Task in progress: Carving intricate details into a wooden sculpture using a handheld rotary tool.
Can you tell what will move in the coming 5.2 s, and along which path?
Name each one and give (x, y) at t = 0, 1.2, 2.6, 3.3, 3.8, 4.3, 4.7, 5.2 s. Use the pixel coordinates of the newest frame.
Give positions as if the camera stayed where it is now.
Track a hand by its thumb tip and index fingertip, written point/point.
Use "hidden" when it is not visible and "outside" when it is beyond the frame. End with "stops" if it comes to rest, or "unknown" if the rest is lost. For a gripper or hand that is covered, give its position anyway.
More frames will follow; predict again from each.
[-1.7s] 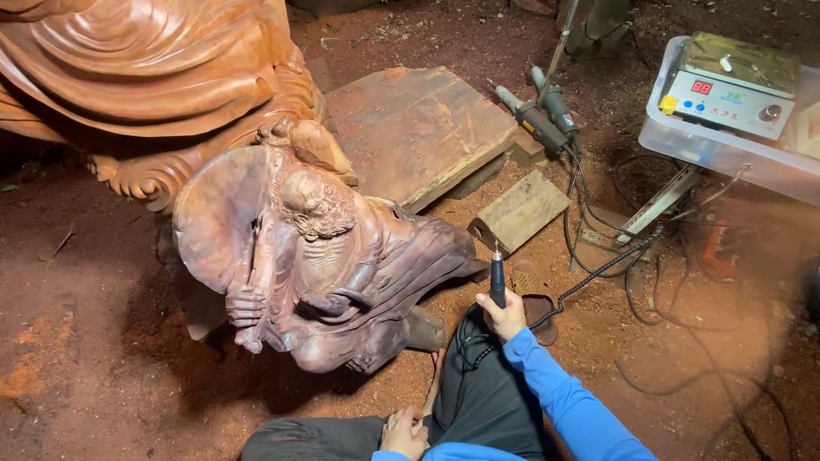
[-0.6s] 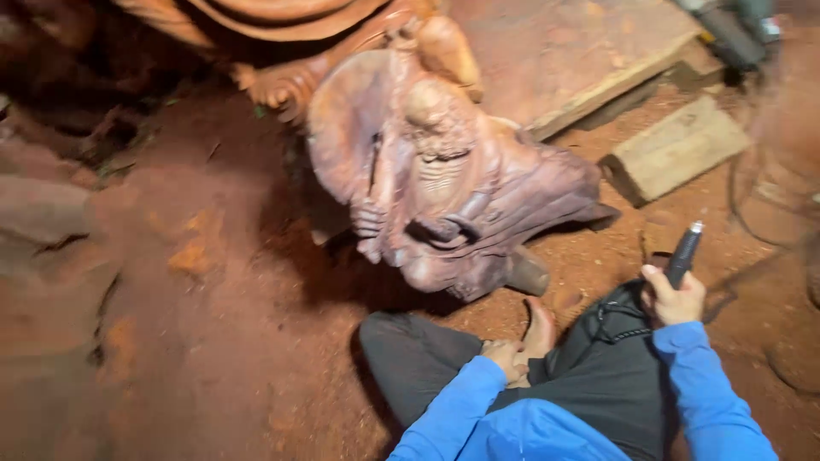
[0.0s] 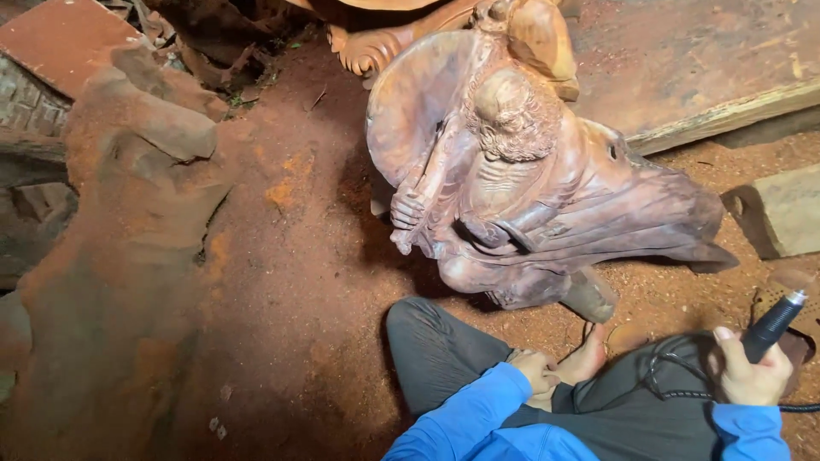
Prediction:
black handheld rotary tool: (766, 330) (524, 227) (528, 225) (608, 283) (645, 285) (667, 278) (812, 347) outside
carved wooden sculpture of a bearded man: (525, 173) (525, 173) (525, 173) (525, 173) (525, 173) (525, 173) (496, 188) (503, 197)
left hand: (554, 381)/(553, 370) (516, 215)/(532, 204) (527, 219)/(543, 213) (570, 314)/(582, 300) (426, 337)/(417, 328) (380, 300)/(367, 267) (396, 140)/(389, 106) (407, 165)/(401, 139)
right hand: (726, 330)/(734, 342) (525, 250)/(512, 218) (530, 250)/(520, 220) (595, 307)/(614, 267) (618, 314)/(640, 288) (628, 299)/(639, 288) (739, 335)/(743, 331) (749, 300)/(747, 283)

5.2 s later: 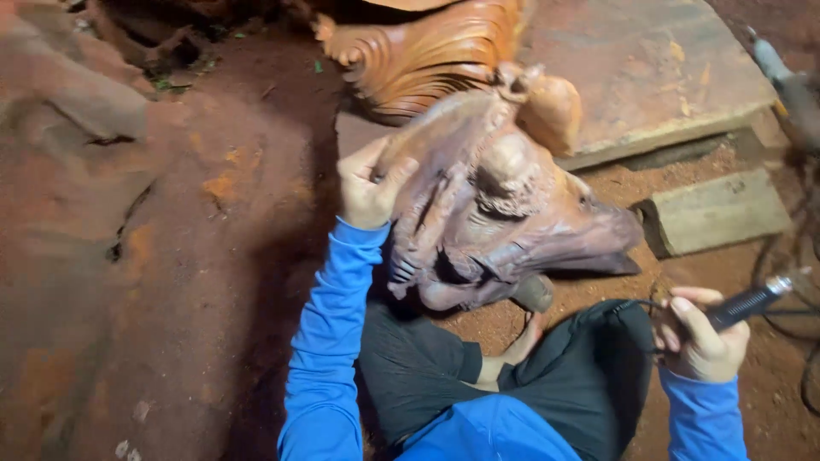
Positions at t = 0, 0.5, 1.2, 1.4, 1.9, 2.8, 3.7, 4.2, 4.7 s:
black handheld rotary tool: (739, 309) (665, 277) (589, 246) (570, 225) (604, 228) (594, 255) (603, 287) (661, 343) (662, 356)
carved wooden sculpture of a bearded man: (493, 205) (452, 222) (461, 170) (462, 187) (498, 171) (451, 205) (443, 193) (573, 197) (606, 268)
left hand: (413, 166)/(407, 139) (381, 191)/(382, 171) (368, 160)/(368, 170) (377, 160)/(379, 177) (416, 124)/(409, 146) (358, 182)/(367, 193) (369, 148)/(368, 162) (514, 134)/(483, 87) (553, 150)/(515, 167)
right hand: (683, 306)/(682, 293) (632, 270)/(629, 263) (566, 240)/(574, 234) (544, 222)/(555, 213) (574, 227)/(583, 211) (564, 256)/(569, 237) (569, 294)/(569, 274) (617, 342)/(613, 322) (621, 355)/(617, 334)

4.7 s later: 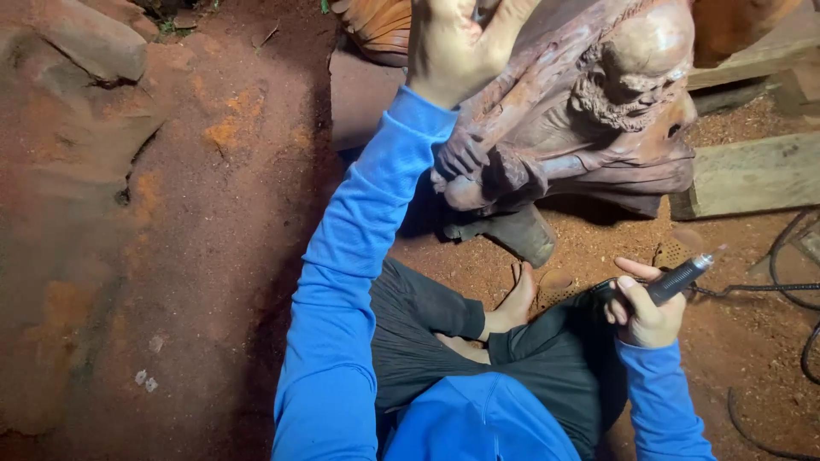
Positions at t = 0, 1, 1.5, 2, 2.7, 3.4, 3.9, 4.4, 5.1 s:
black handheld rotary tool: (671, 283) (728, 317) (708, 309) (690, 283) (624, 185) (610, 196) (554, 206) (437, 216) (390, 229)
carved wooden sculpture of a bearded man: (583, 115) (627, 147) (626, 165) (516, 143) (452, 147) (443, 141) (439, 144) (429, 142) (429, 142)
left hand: outside/(499, 32) (630, 35)/(608, 24) (607, 60)/(588, 35) (426, 64)/(423, 62) (347, 115)/(355, 118) (351, 117)/(351, 133) (333, 121)/(346, 133) (346, 227)/(353, 225) (375, 218)/(380, 209)
right hand: (627, 284)/(625, 263) (667, 309)/(663, 285) (648, 303)/(643, 280) (634, 284)/(628, 261) (578, 200)/(572, 186) (574, 209)/(570, 197) (530, 223)/(526, 208) (443, 239)/(435, 195) (397, 245)/(383, 213)

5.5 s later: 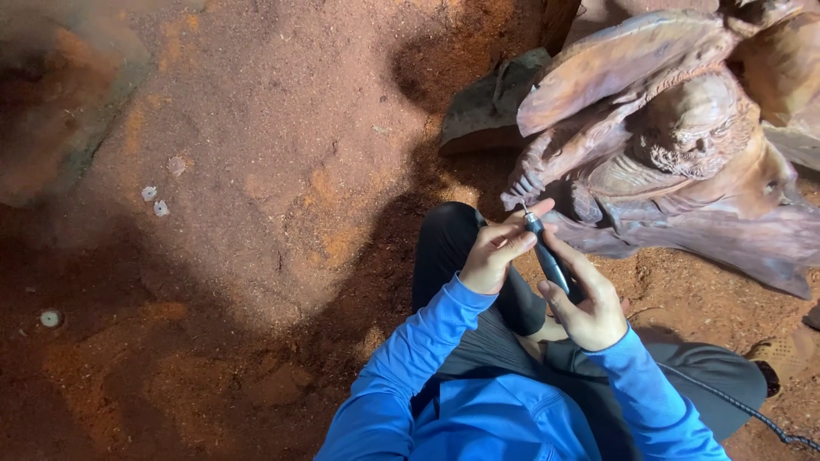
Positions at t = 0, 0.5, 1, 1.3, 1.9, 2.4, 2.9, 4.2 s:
black handheld rotary tool: (548, 259) (557, 258) (558, 248) (563, 250) (557, 265) (542, 252) (539, 250) (532, 253)
left hand: (539, 239)/(549, 236) (546, 236)/(557, 230) (543, 226)/(555, 221) (549, 228)/(561, 223) (548, 236)/(556, 229) (537, 220)/(538, 205) (532, 218)/(532, 200) (523, 223)/(526, 203)
right hand: (542, 284)/(546, 235) (547, 284)/(552, 236) (546, 269)/(549, 220) (551, 269)/(555, 222) (555, 297)/(562, 243) (540, 276)/(545, 221) (537, 274)/(542, 220) (530, 278)/(534, 225)

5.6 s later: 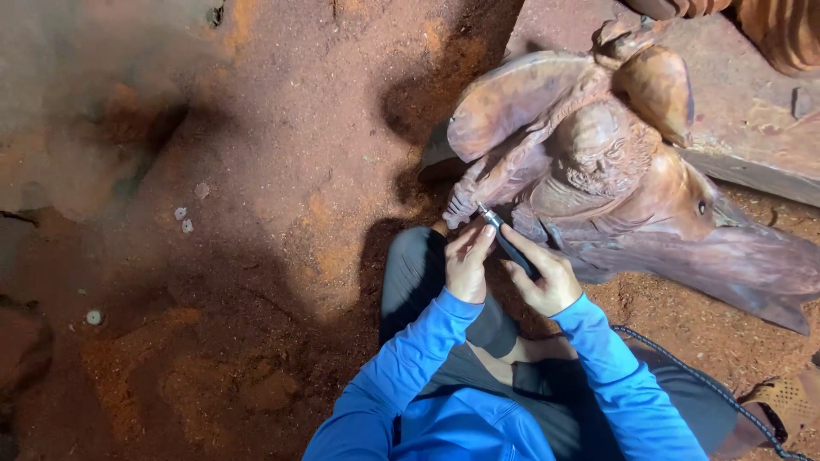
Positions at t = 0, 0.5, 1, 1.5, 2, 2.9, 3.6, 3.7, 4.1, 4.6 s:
black handheld rotary tool: (512, 247) (510, 242) (511, 241) (517, 240) (506, 231) (516, 234) stops
left hand: (495, 233)/(491, 224) (493, 224)/(488, 214) (490, 220)/(492, 221) (499, 225)/(497, 214) (484, 214)/(491, 212) (495, 218)/(497, 212) (498, 219)/(497, 216) (499, 219)/(497, 215) (499, 220)/(497, 214) (493, 218)/(492, 217)
right hand: (511, 264)/(504, 231) (511, 264)/(500, 230) (515, 266)/(497, 223) (522, 268)/(504, 227) (508, 261)/(489, 221) (515, 260)/(493, 218) (521, 259)/(501, 220) stops

